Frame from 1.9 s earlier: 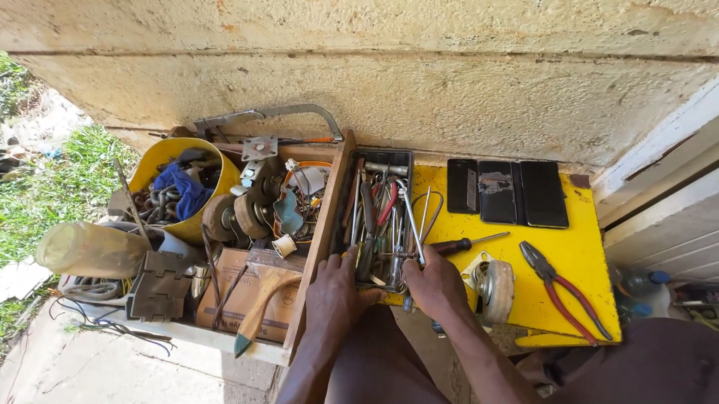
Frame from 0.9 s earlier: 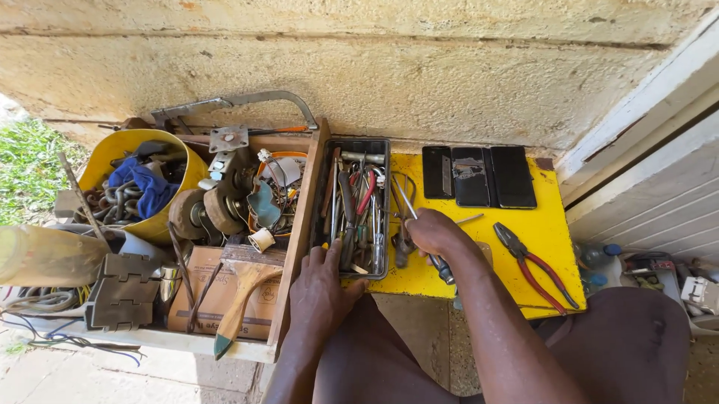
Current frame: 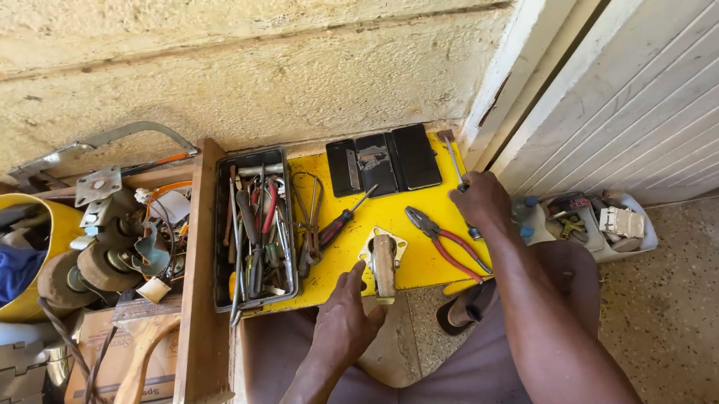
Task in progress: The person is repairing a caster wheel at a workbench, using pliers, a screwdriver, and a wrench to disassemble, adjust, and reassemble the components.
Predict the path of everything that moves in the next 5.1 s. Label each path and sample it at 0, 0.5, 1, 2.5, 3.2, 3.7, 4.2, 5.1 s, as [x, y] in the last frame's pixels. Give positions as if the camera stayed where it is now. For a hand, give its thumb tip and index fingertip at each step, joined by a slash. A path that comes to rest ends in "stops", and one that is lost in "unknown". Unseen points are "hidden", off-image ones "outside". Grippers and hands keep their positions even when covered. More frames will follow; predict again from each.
large screwdriver with black and orange handle: [463, 187] [445, 162] stops
phone in black flip case: [397, 160] [397, 160] [397, 160] [413, 143] [410, 154] [370, 161] [257, 158] [247, 157]
red-handled pliers: [443, 239] [443, 239] [418, 221] [425, 233] stops
left hand: [382, 308]/[361, 262] [399, 290]/[366, 253] [397, 295]/[365, 252] [356, 194]/[357, 184] [398, 169]/[392, 168] [368, 163]/[370, 169] [257, 155]/[268, 170] [261, 244]/[257, 223]
right hand: [449, 190]/[465, 179] [437, 225]/[451, 205] [406, 234]/[408, 221] [417, 167]/[419, 147] [411, 159]/[436, 153] [390, 151]/[380, 139] [280, 143]/[284, 128] [301, 171]/[350, 148]

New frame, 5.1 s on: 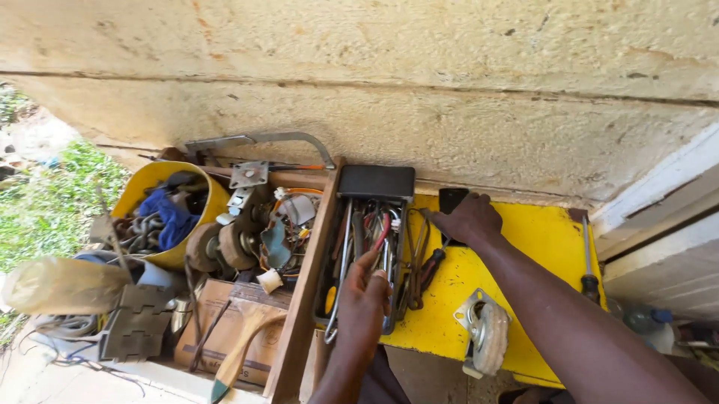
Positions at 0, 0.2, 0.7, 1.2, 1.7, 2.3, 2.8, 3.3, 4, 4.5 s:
small black smartphone: [453, 204] [450, 209] [461, 206] [374, 182] [365, 180] [365, 171] [373, 169] stops
left hand: [380, 274]/[376, 251] [381, 285]/[373, 260] [392, 291]/[387, 269] [386, 288]/[383, 268] [348, 192]/[356, 195] [340, 196]/[348, 195] [333, 241]/[333, 228] [339, 284]/[335, 270] [384, 340]/[384, 307] [384, 321]/[385, 295]
right hand: [421, 210]/[471, 199] [436, 210]/[462, 215] [461, 201]/[462, 192] [378, 172]/[372, 161] [371, 199]/[367, 176] [365, 185]/[363, 169] [385, 149]/[394, 149] [566, 275]/[558, 271] [517, 295]/[512, 286] [519, 287]/[509, 283]

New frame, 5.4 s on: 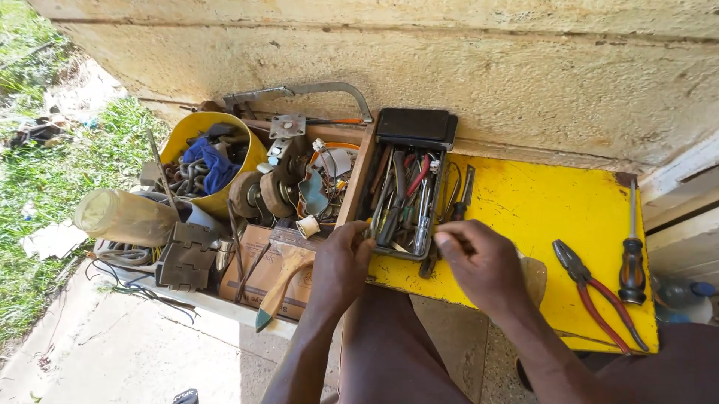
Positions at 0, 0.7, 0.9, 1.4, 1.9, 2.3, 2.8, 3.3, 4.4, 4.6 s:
flat metal strip: hidden hidden hidden hidden hidden [390, 207] [420, 195] hidden hidden hidden
slotted metal plate: hidden hidden hidden hidden hidden hidden hidden hidden [430, 196] [483, 208]
left hand: [372, 241]/[369, 226] [370, 232]/[369, 221] [377, 230]/[366, 218] [368, 218]/[363, 210] [382, 226]/[372, 197] [371, 215]/[374, 206] [348, 200]/[356, 197] [350, 202]/[359, 202] [369, 214]/[374, 206] [367, 215]/[375, 218]
right hand: [444, 239]/[438, 233] [385, 196]/[375, 190] [408, 213]/[396, 222] [384, 231]/[387, 227] [382, 212]/[388, 209] [403, 195]/[398, 192] [432, 188]/[431, 188] [384, 235]/[392, 233] [440, 207]/[441, 197] [494, 215]/[492, 206]

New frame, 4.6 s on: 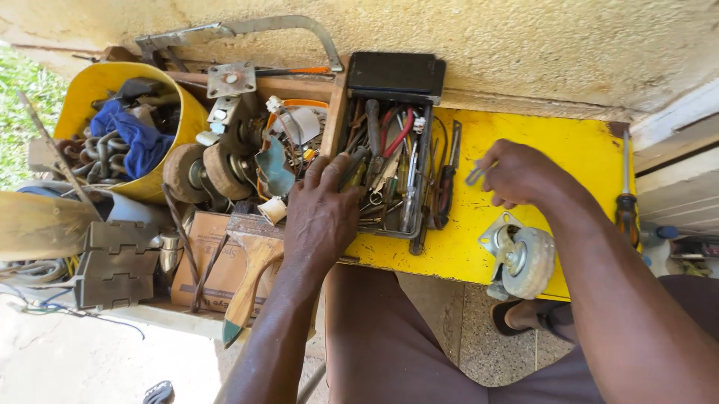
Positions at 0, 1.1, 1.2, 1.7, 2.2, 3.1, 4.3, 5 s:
left hand: [349, 195]/[358, 197] [345, 193]/[350, 182] [343, 192]/[349, 180] [353, 207]/[351, 164] [344, 189]/[340, 149] stops
right hand: [495, 182]/[489, 171] [388, 218]/[381, 221] [360, 212]/[359, 219] [366, 181]/[359, 169] [400, 192]/[384, 193] [385, 199]/[373, 190] [405, 176]/[393, 179] [399, 170]/[392, 170]

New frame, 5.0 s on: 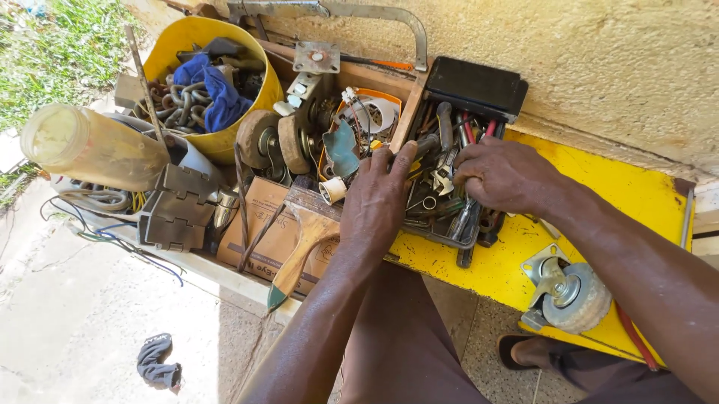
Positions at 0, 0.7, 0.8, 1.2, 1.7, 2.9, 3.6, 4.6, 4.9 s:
adjustable wrench: hidden hidden hidden [453, 166] [568, 225] [622, 376] [632, 370] [641, 375] [639, 375]
left hand: [403, 184]/[412, 148] [409, 184]/[413, 145] [409, 181]/[414, 146] [411, 182]/[412, 149] [413, 194]/[409, 148] [567, 326]/[555, 301] [587, 339]/[569, 286] [570, 321]/[574, 266] [579, 316]/[581, 264]
right hand: [466, 179]/[455, 178] [441, 184]/[444, 184] [443, 190]/[439, 184] [428, 205]/[435, 206] [636, 226]/[647, 209] [593, 360]/[579, 365] [596, 348]/[577, 354] [612, 354]/[597, 361] [609, 352]/[595, 360]

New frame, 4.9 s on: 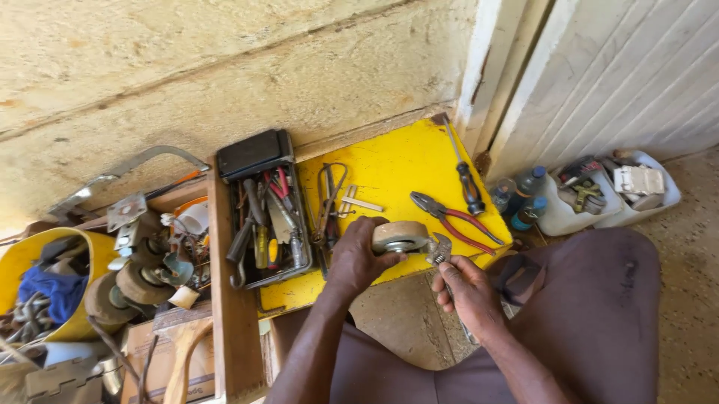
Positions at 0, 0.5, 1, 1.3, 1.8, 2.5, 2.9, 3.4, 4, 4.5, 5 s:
adjustable wrench: [446, 273] [459, 262] [408, 184] [385, 182] [331, 193] stops
left hand: [405, 258]/[385, 222] [271, 217]/[289, 209] [283, 249]/[299, 225] [283, 241]/[290, 222] [274, 231]/[285, 233] [293, 239]/[293, 223] [279, 220]/[285, 205] [272, 225]/[289, 209] [274, 224]/[284, 220] [280, 223]/[281, 211] [280, 228]/[286, 218]
right hand: [442, 267]/[439, 279] [459, 252]/[457, 263] [414, 182]/[418, 174] [389, 177]/[393, 175] [305, 212]/[300, 213] [336, 285]/[325, 283] [323, 278]/[309, 278] [324, 269]/[311, 267] [314, 263]/[302, 261] [314, 261]/[302, 257] [307, 256]/[295, 257]

